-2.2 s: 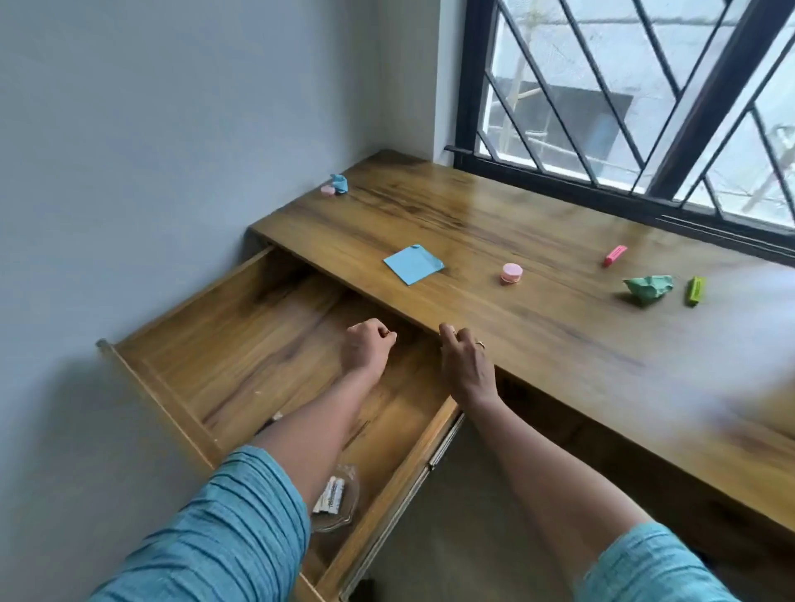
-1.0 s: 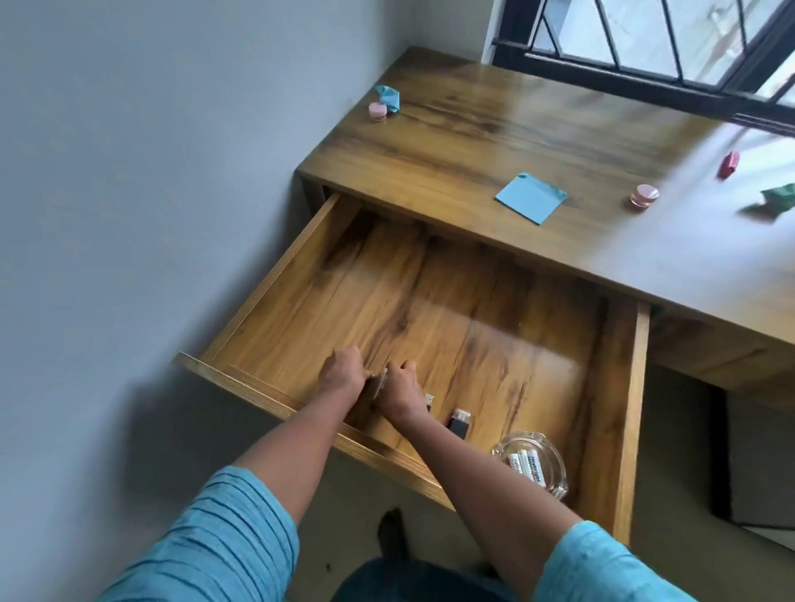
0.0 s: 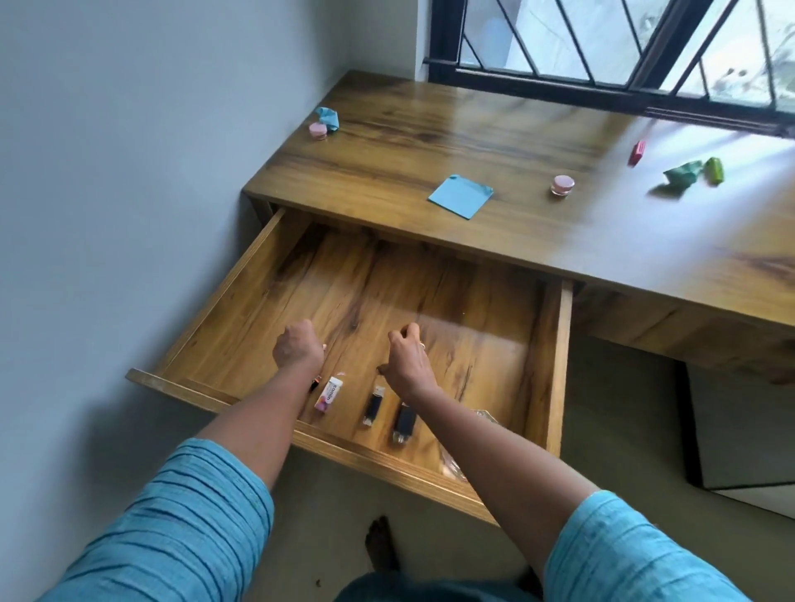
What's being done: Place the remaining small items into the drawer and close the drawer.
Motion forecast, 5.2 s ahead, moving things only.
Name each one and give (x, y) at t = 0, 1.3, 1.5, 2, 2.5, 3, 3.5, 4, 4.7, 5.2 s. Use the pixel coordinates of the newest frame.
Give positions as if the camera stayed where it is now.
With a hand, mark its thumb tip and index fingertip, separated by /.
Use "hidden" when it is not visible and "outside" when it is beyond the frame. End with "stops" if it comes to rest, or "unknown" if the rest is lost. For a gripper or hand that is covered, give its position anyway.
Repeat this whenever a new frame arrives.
pink plastic clip: (637, 151) (637, 151) (637, 151) (645, 144) (641, 133) (629, 183) (510, 259) (331, 340) (254, 355) (253, 351)
lime green plastic clip: (714, 170) (714, 170) (714, 170) (713, 166) (731, 154) (715, 211) (631, 296) (440, 345) (277, 369) (272, 375)
left hand: (314, 348)/(307, 346) (666, 174)/(651, 180) (651, 159)/(637, 166) (648, 148)/(628, 152) (641, 140)/(626, 147) (630, 193)/(617, 199) (515, 264)/(496, 251) (334, 346)/(322, 324) (253, 361)/(253, 349) (249, 360)/(250, 350)
right hand: (384, 363)/(389, 341) (768, 202)/(751, 197) (760, 184)/(742, 182) (719, 159)/(725, 161) (731, 150)/(731, 140) (721, 205)/(715, 184) (632, 290)/(629, 268) (445, 337)/(442, 320) (286, 354)/(283, 348) (296, 354)/(294, 351)

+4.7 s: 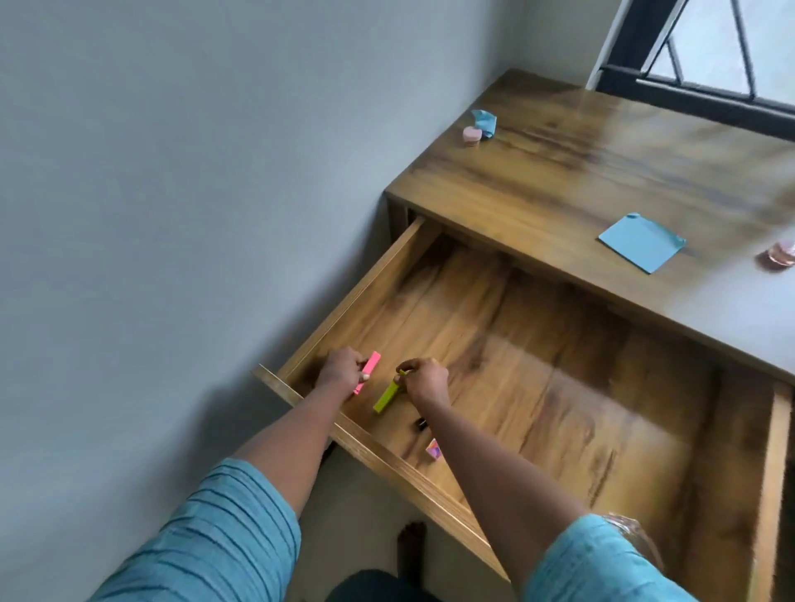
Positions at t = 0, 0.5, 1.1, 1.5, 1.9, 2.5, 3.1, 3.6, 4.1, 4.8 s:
small pink round jar: (472, 134) (472, 134) (472, 134) (472, 134) (472, 134) (472, 134) (472, 134) (473, 133) (467, 138) (577, 342)
left hand: (364, 377)/(363, 362) (360, 375)/(360, 362) (366, 358)/(362, 350) (429, 335)/(424, 336) (586, 313)/(578, 311) (628, 246)/(629, 232) (563, 186)/(558, 187) (485, 152)/(464, 135) (474, 141)/(459, 136) (580, 356)/(576, 326)
right hand: (400, 379)/(396, 370) (410, 382)/(407, 377) (403, 415)/(396, 410) (460, 390)/(458, 382) (641, 365)/(643, 359) (767, 272)/(787, 254) (773, 242)/(758, 230) (634, 214)/(626, 195) (613, 230)/(605, 205) (648, 409)/(629, 373)

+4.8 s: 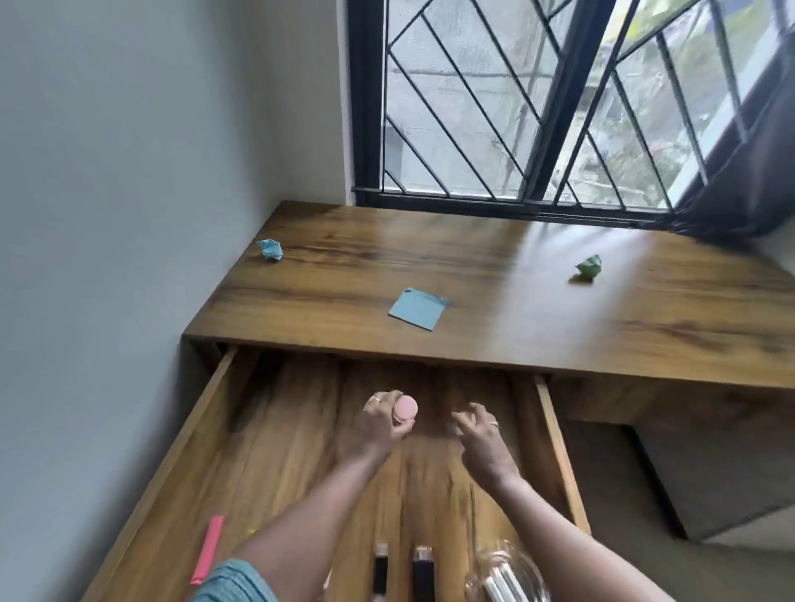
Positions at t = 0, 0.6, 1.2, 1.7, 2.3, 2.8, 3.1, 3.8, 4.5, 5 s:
wooden drawer: (354, 490) (354, 490) (354, 490) (354, 490) (354, 490) (354, 490) (354, 490) (354, 490) (372, 474) (391, 443)
small pink round jar: (405, 408) (456, 492) stops
blue sticky note pad: (419, 308) (419, 308) (419, 308) (420, 307) (404, 321) (373, 415) (374, 466) (379, 479) (379, 501) (379, 501)
left hand: (411, 420)/(400, 395) (459, 497)/(445, 471) (440, 425)/(425, 403) (389, 312)/(376, 296) (372, 323)/(374, 323) (346, 425)/(342, 417) (345, 480)/(338, 465) (349, 487)/(351, 474) outside (343, 564)/(331, 530)
right hand: (473, 439)/(451, 415) (508, 504)/(502, 473) (469, 426)/(476, 405) (435, 319)/(444, 318) (422, 331)/(424, 333) (401, 421)/(400, 417) (401, 466)/(404, 465) (404, 478)/(401, 475) outside (357, 583)/(343, 543)

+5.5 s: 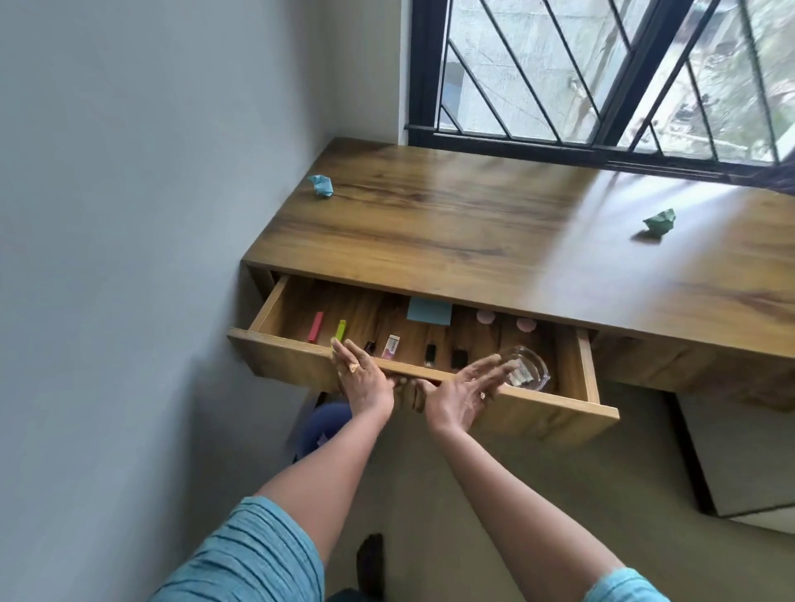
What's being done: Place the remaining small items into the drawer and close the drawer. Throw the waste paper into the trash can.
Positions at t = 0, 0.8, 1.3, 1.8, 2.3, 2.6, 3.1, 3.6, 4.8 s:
wooden drawer: (422, 360) (423, 348) (424, 338) (420, 327) (404, 325) stops
crumpled green paper: (660, 222) (660, 222) (660, 222) (660, 222) (660, 222) (660, 222) (662, 219) hidden (394, 234)
crumpled blue paper: (322, 185) (322, 185) (322, 185) (322, 185) (322, 185) (322, 185) (322, 185) (322, 185) (319, 228)
left hand: (391, 377)/(342, 339) (404, 349)/(343, 330) (415, 315)/(350, 305) (432, 289)/(379, 273) (528, 241)/(530, 240) (610, 225)/(612, 210) (617, 224)/(621, 204) (508, 208)/(506, 191) (334, 222)/(315, 211)
right hand: (419, 375)/(500, 357) (427, 337)/(506, 363) (439, 312)/(511, 329) (440, 306)/(507, 310) (559, 268)/(577, 261) (639, 245)/(651, 240) (640, 221)/(656, 207) (564, 207)/(568, 189) (391, 224)/(392, 200)

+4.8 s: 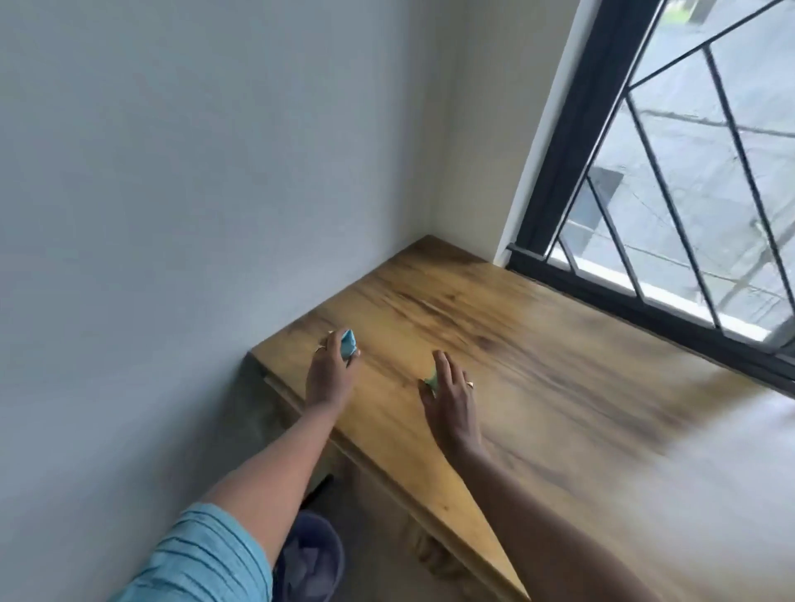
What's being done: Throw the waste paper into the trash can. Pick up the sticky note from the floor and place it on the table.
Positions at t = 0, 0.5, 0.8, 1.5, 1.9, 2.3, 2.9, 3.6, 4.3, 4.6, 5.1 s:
crumpled green paper: (431, 384) (304, 523) (312, 557) (309, 570) (311, 583) (311, 583) hidden hidden hidden hidden hidden
crumpled blue paper: (348, 344) (249, 541) (272, 566) outside outside outside hidden hidden hidden hidden hidden
left hand: (356, 352)/(342, 331) (253, 559)/(235, 546) (265, 570)/(249, 560) outside outside outside outside outside outside outside outside
right hand: (419, 385)/(434, 353) (274, 550)/(293, 498) (278, 575)/(288, 538) (288, 587)/(288, 552) outside outside outside outside outside outside outside

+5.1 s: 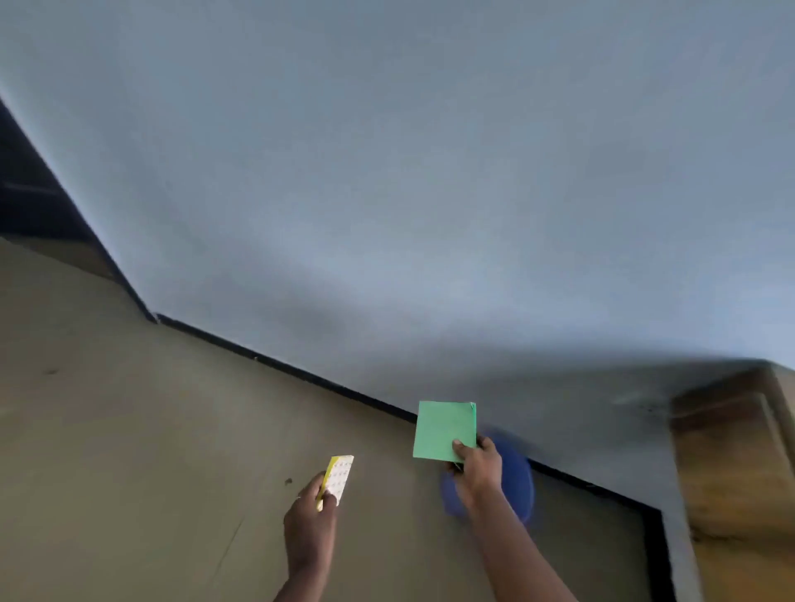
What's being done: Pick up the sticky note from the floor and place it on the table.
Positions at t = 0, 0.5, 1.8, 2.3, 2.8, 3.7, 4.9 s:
yellow sticky note pad with printed back: (335, 479) (756, 546) outside outside hidden hidden hidden
green sticky note pad: (445, 431) outside outside outside hidden hidden hidden
left hand: (325, 499)/(326, 478) (726, 563)/(732, 528) outside outside/(574, 596) outside outside outside
right hand: (454, 449)/(460, 435) outside outside outside outside outside outside

